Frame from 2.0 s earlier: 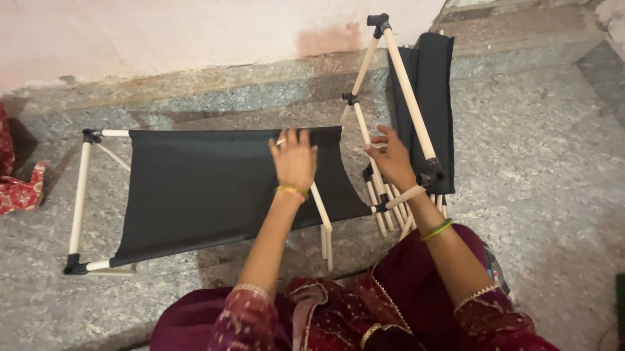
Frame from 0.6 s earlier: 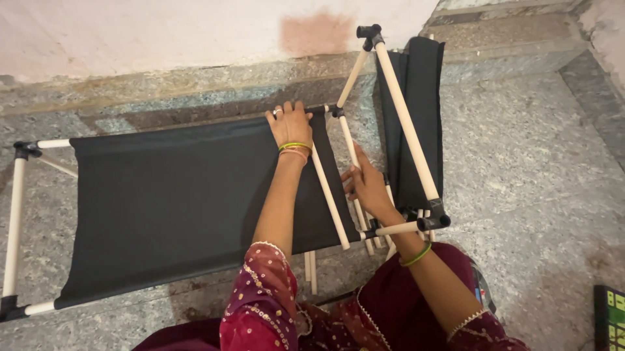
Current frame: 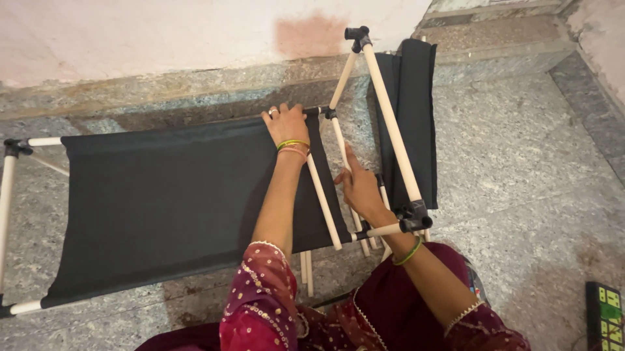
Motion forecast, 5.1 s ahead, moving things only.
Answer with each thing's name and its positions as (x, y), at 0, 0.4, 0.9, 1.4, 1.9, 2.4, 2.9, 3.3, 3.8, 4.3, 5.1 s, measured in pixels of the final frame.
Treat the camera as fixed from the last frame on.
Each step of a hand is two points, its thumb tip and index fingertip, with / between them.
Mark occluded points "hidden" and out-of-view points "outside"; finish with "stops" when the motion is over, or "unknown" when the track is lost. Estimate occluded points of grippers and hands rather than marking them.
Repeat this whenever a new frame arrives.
pipe rack with black fabric shelf: (195, 203) (196, 205) (245, 180) (241, 189) (237, 191) (237, 189) (231, 190) (233, 193) (232, 194) (225, 201) (225, 201)
plain white rod: (320, 192) (323, 199) (364, 227) (364, 227) (364, 227) (364, 227) hidden hidden hidden (314, 273) outside
left hand: (303, 114)/(298, 113) (311, 113)/(301, 88) (94, 159)/(54, 143) (83, 175)/(44, 174) (77, 188)/(37, 180) (86, 201)/(34, 198) (95, 242)/(40, 245) (119, 249)/(77, 243) (123, 247)/(86, 242) (125, 247)/(85, 242) (163, 239)/(171, 227)
right hand: (345, 170)/(349, 139) (344, 171)/(349, 142) (377, 161)/(376, 140) (364, 139)/(368, 119) (356, 143)/(367, 113) (392, 134)/(395, 120) (388, 245)/(379, 243) (337, 221)/(339, 209) (340, 223)/(342, 216) (338, 247)/(340, 234) (348, 283)/(331, 283)

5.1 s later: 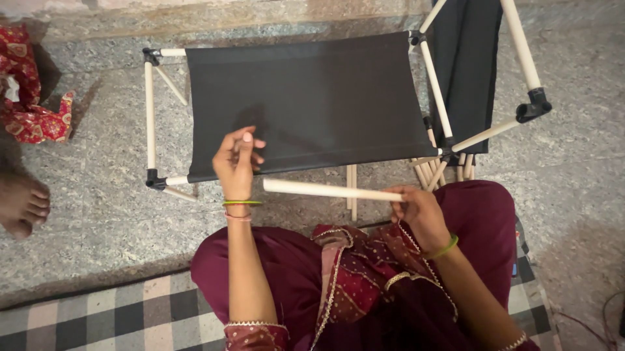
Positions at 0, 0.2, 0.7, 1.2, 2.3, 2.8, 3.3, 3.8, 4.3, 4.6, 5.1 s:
plain white rod: (334, 191) (317, 161) (283, 155) (281, 154) (281, 154) (281, 150) (283, 150) (280, 164) (297, 175) (264, 148) (322, 94)
short white rod with black connector: hidden hidden hidden hidden (443, 179) (536, 161) (382, 151) (353, 132) (297, 145) (255, 133) (234, 134)
short white rod with black connector: hidden hidden hidden hidden hidden (576, 86) (331, 104) (304, 122) stops
left hand: (248, 132)/(252, 127) (254, 135)/(278, 121) (267, 136)/(276, 132) (265, 134)/(275, 130) (266, 134)/(277, 130) (262, 131)/(274, 128) (264, 130)/(275, 127) (272, 130)/(283, 128) (302, 143)/(302, 124) (265, 129)/(260, 118) (238, 130)/(229, 111)
right hand: (402, 194)/(385, 195) (386, 185)/(368, 179) (382, 193)/(380, 187) (440, 164)/(453, 154) (447, 155)/(466, 143) (561, 138)/(602, 133) (378, 125)/(397, 94) (345, 111)/(356, 80) (297, 130)/(297, 99) (292, 183)/(296, 147) (346, 131)/(348, 110)

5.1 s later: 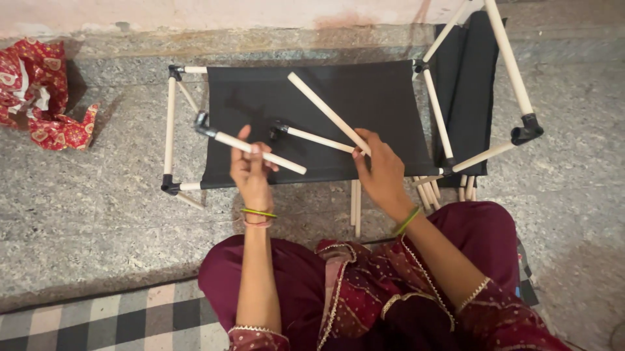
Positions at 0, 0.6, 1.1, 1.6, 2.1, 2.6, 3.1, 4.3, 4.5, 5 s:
plain white rod: (334, 117) (348, 129) (347, 133) (347, 134) (348, 135) (343, 139) (337, 144) stops
short white rod with black connector: (252, 149) (109, 171) (108, 173) (124, 167) (119, 168) (129, 169) (124, 166) (126, 162) (129, 162) (125, 166)
left hand: (256, 146)/(249, 128) (126, 163)/(101, 149) (120, 168)/(100, 150) (137, 164)/(123, 143) (128, 154)/(51, 144) (109, 126)/(111, 144) (108, 127)/(113, 138) (101, 129)/(98, 123) (104, 127)/(114, 130) (107, 127)/(116, 124)
right hand: (356, 151)/(358, 132) (372, 148)/(369, 136) (371, 150)/(369, 140) (371, 151)/(368, 141) (370, 152)/(368, 141) (370, 155)/(367, 145) (365, 158)/(367, 153) stops

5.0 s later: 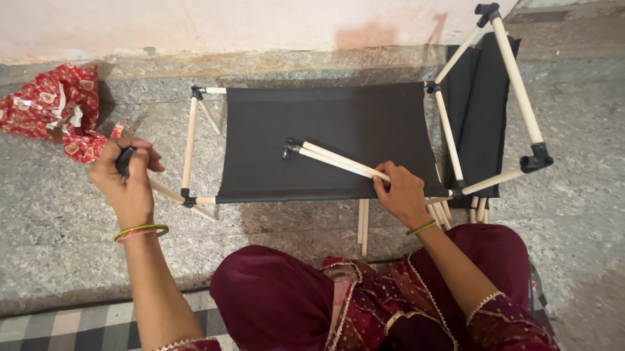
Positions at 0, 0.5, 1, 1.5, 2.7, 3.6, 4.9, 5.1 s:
plain white rod: (350, 162) (360, 153) (388, 164) stops
short white rod with black connector: (153, 183) (171, 215) stops
short white rod with black connector: (329, 161) (329, 161) (327, 159) (297, 121) (362, 137) (174, 72) (174, 62) (172, 64)
left hand: (139, 146)/(146, 143) (285, 169)/(280, 160) (324, 177)/(317, 183) (320, 174)/(314, 182) (355, 172)/(345, 162) (197, 88)/(189, 83) (192, 81)/(186, 73) (190, 83)/(186, 75)
right hand: (377, 176)/(380, 172) (380, 169)/(380, 160) (339, 171)/(340, 155) (300, 135)/(308, 132) (358, 166)/(354, 157) (346, 188)/(347, 178) stops

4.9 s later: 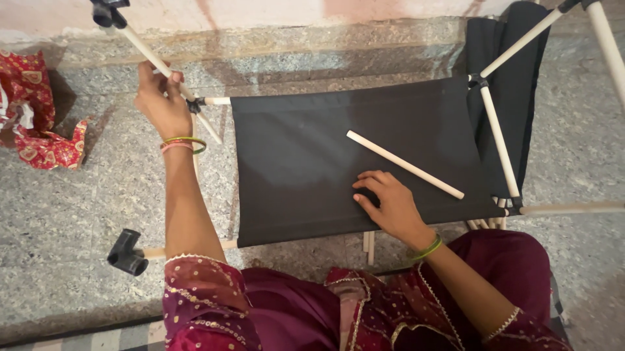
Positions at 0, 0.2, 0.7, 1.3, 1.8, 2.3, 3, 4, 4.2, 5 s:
short white rod with black connector: (148, 54) (147, 55) (147, 60) (150, 59) (150, 59) (152, 66) (156, 76) stops
left hand: (173, 75)/(165, 66) (172, 78)/(165, 69) (173, 83)/(167, 75) (174, 85)/(170, 78) (176, 85)/(152, 76) unknown

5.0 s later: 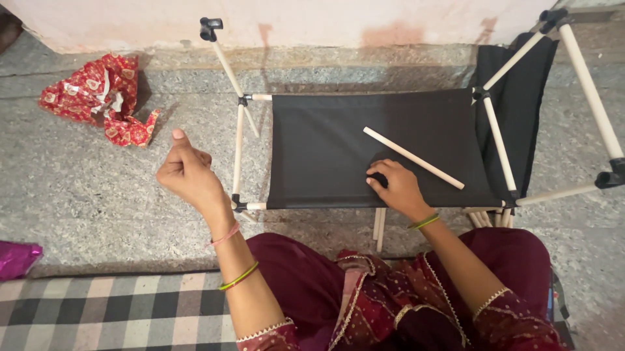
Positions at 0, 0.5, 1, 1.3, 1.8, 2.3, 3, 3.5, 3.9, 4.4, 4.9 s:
plain white rod: (414, 158) (414, 158) (412, 156) (379, 129) (317, 75) (242, 77) (208, 86) (215, 83) (212, 90) stops
short white rod with black connector: (210, 184) (211, 185) (210, 181) (210, 179) (215, 175) (217, 183) stops
left hand: (174, 131)/(202, 166) (175, 133)/(203, 165) (177, 132)/(208, 157) (178, 132)/(209, 156) (183, 132)/(200, 139) (179, 134)/(197, 130) (205, 144)/(193, 126) (209, 146)/(214, 128) (205, 153)/(209, 134) stops
right hand: (369, 181)/(370, 173) (381, 170)/(380, 160) (411, 158)/(414, 153) (384, 140)/(385, 140) (309, 78)/(298, 96) (232, 79)/(227, 98) (199, 88)/(202, 111) (249, 50)/(220, 3) (254, 46)/(224, 4) (265, 55)/(226, 10) (262, 56)/(224, 9)

